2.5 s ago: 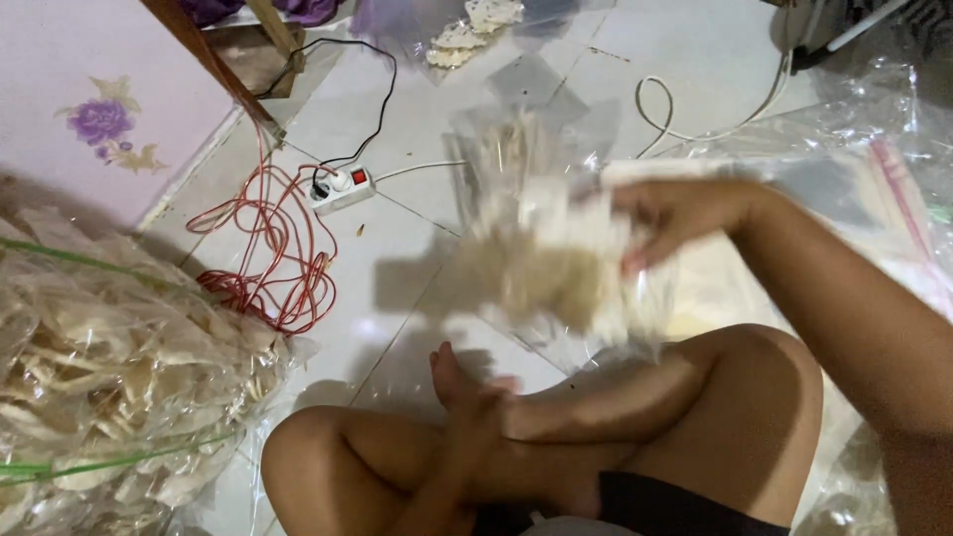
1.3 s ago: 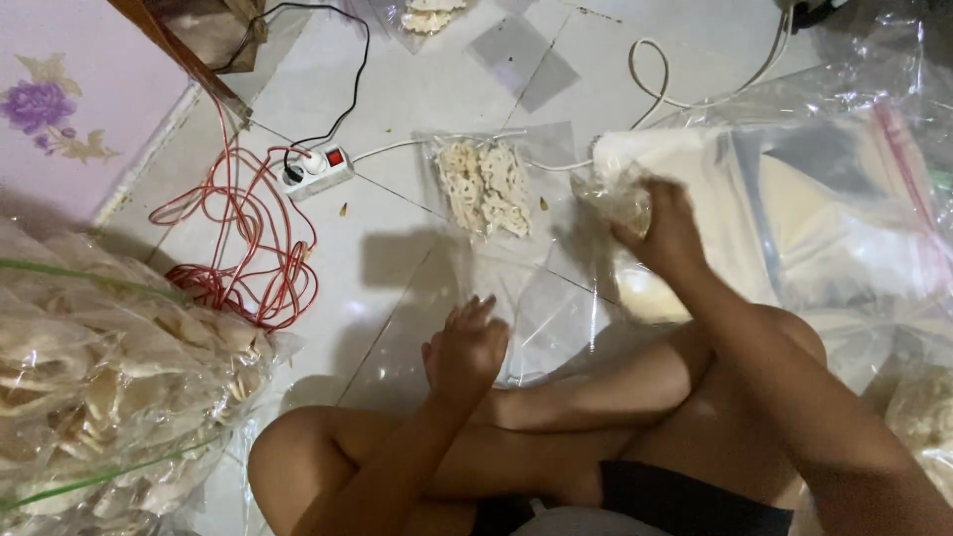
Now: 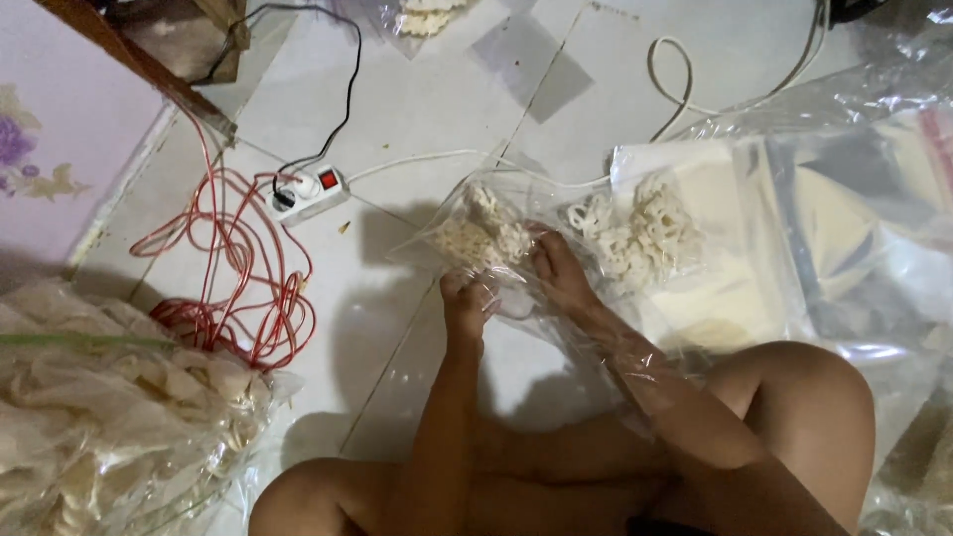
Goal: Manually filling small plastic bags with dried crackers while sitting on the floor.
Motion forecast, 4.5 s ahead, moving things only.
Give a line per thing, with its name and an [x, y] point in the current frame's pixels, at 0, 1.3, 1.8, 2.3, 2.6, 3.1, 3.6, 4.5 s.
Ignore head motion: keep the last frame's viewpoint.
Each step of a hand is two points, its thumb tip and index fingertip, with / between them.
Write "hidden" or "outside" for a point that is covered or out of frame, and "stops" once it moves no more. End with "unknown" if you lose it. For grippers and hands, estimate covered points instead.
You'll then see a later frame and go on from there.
large clear plastic bag of cracker packets: [503, 268] [514, 338] [521, 330] [512, 335] [500, 335] [488, 331] [499, 316] [531, 322]
left hand: [483, 277]/[457, 271] [376, 344]/[362, 324] [458, 279]/[431, 291] [461, 290]/[453, 304] [438, 290]/[422, 300] [442, 288]/[419, 282] [448, 295]/[422, 284] [435, 308]/[422, 288]
right hand: [526, 255]/[529, 235] [529, 280]/[529, 263] [526, 293]/[545, 264] [501, 319]/[494, 273] [503, 345]/[505, 318] [534, 323]/[523, 308] [544, 283]/[546, 272] [705, 262]/[675, 256]

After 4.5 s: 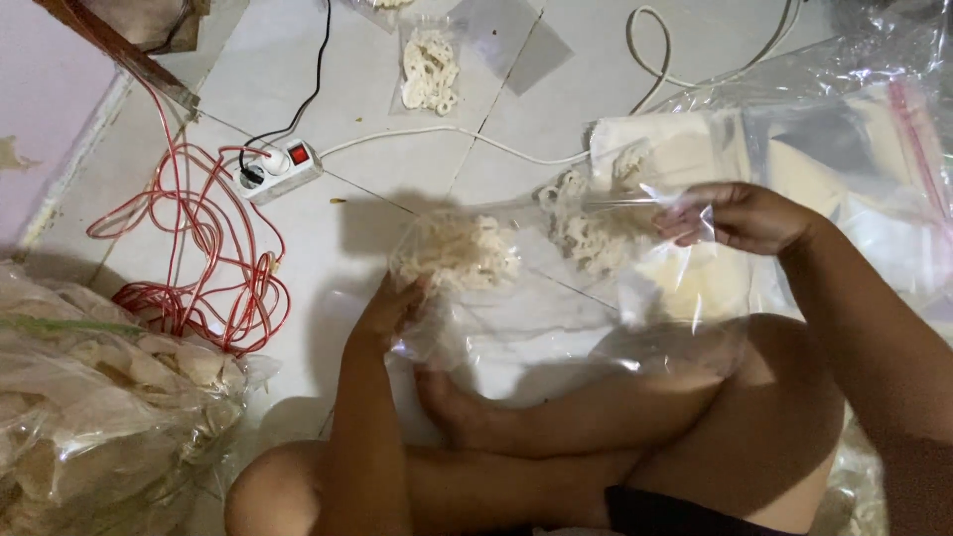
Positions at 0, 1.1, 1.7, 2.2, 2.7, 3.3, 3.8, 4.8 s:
large clear plastic bag of cracker packets: [529, 280] [488, 257] [496, 258] [491, 260] [501, 271] [503, 283] [473, 283] [497, 258]
bunch of small cracker packets: [603, 216] [580, 220] [748, 239] [693, 218] [674, 228] [637, 282] [600, 285] [529, 290]
left hand: [423, 281]/[409, 262] [368, 285]/[371, 298] [397, 285]/[394, 277] [407, 287]/[385, 272] [629, 223]/[618, 178] [647, 243]/[653, 213] [667, 269]/[679, 233] [434, 286]/[474, 270]
right hand: [692, 232]/[663, 226] [620, 300]/[620, 261] [773, 268]/[807, 210] [707, 259]/[727, 208] [693, 280]/[713, 228] [665, 299]/[638, 258] [604, 318]/[586, 286] [565, 320]/[563, 278]

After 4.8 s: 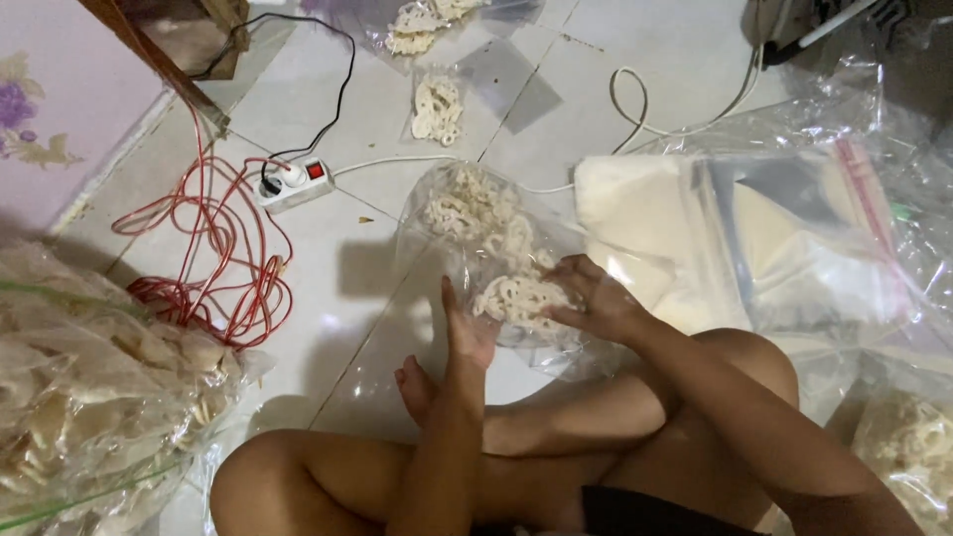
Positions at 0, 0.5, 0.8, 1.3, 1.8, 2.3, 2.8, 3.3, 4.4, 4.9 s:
large clear plastic bag of cracker packets: [491, 261] [476, 256] [475, 262] [473, 262] [490, 265] [493, 259] [507, 261] [509, 264] [473, 254] [473, 254]
bunch of small cracker packets: [518, 283] [477, 262] [465, 267] [460, 260] [470, 259] [466, 253] [482, 271] [481, 283] [456, 280] [456, 280]
small clear packet of crackers: [412, 28] [412, 28] [412, 28] [412, 28] [412, 28] [412, 28] [412, 28] [412, 28] [412, 28] [450, 95]
left hand: [432, 283]/[470, 275] [484, 285]/[453, 306] [484, 293]/[460, 304] [468, 301]/[488, 304] [440, 294]/[450, 303] [463, 287]/[457, 299] [488, 322]/[494, 341] [528, 247]/[524, 213] [565, 430]/[564, 391] unknown
right hand: [550, 316]/[548, 277] [500, 317]/[496, 269] [507, 323]/[490, 278] [512, 315]/[519, 264] [518, 294]/[521, 271] [526, 273]/[523, 268] [539, 271]/[538, 233] [545, 262]/[532, 237] [550, 127]/[546, 105] [433, 118]/[433, 110]

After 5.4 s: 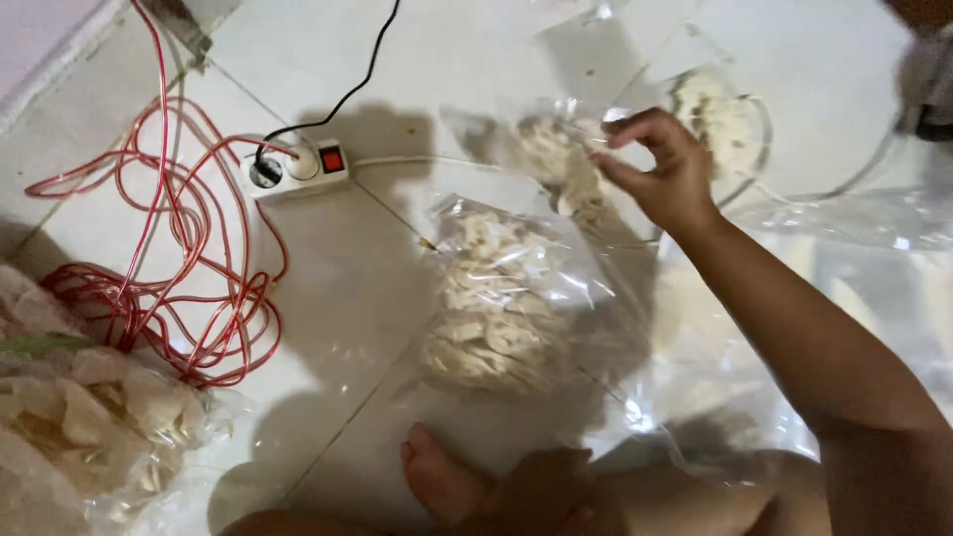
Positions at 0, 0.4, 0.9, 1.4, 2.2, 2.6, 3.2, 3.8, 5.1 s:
large clear plastic bag of cracker packets: [518, 305] [518, 305] [518, 305] [518, 305] [518, 305] [533, 250] [584, 264] [558, 273] [563, 291]
small clear packet of crackers: [548, 149] [667, 220] [596, 162] [630, 481] outside [830, 393] [778, 387] [660, 362] [610, 412]
small clear packet of crackers: [584, 182] outside [509, 405] [526, 469] outside [796, 385] [738, 389] [620, 344] [580, 392]
left hand: outside [460, 406]/[505, 388] [505, 411]/[457, 382] [458, 442]/[471, 463] [573, 493]/[436, 470] [461, 279]/[426, 280] [687, 392]/[698, 354] [687, 459]/[670, 442] [533, 323]/[465, 311]
right hand: [594, 160]/[614, 141] outside [601, 218]/[610, 130] [660, 426]/[645, 343] outside/[809, 508] [798, 418]/[842, 350] [755, 389]/[782, 324] [634, 387]/[658, 314] [584, 411]/[593, 343]

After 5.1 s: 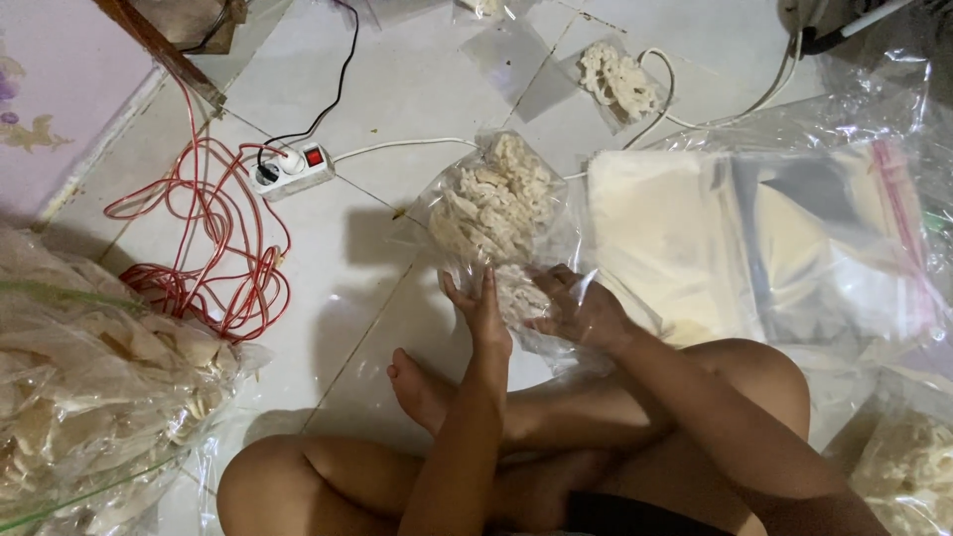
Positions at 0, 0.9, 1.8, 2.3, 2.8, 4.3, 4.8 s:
large clear plastic bag of cracker packets: [503, 235] [483, 237] [503, 260] [513, 261] [502, 260] [493, 250] [497, 245]
small clear packet of crackers: [524, 295] [509, 308] [525, 329] [532, 332] [520, 331] [478, 284] [483, 287]
small clear packet of crackers: [521, 305] [507, 320] [522, 341] [530, 345] [517, 343] [467, 299] [474, 300]
left hand: [487, 268]/[439, 274] [488, 291]/[431, 278] [510, 323]/[453, 298] [509, 323]/[458, 301] [528, 335]/[466, 302] [513, 306]/[459, 312] [419, 217]/[364, 209]
right hand: [533, 326]/[529, 269] [515, 270]/[508, 264] [536, 297]/[530, 297] [534, 306]/[535, 303] [525, 304]/[524, 301] [505, 317]/[500, 278] [529, 302]/[527, 279]

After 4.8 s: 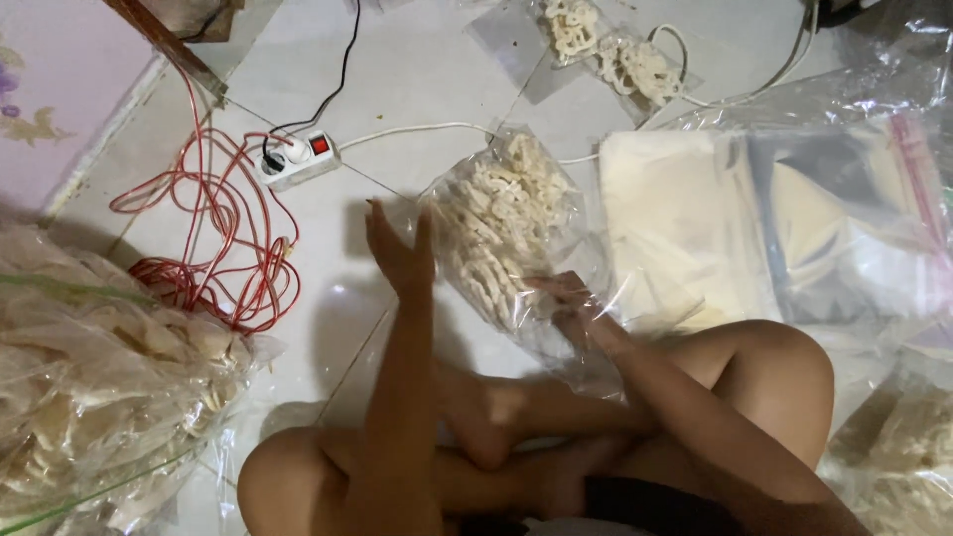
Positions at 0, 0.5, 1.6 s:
small clear packet of crackers: [487, 293] [490, 292] [467, 289]
left hand: [431, 210]/[375, 202] [444, 206]/[445, 230] [486, 279]/[435, 290]
right hand: [543, 295]/[540, 272] [524, 280]/[522, 255] [528, 272]/[517, 260]

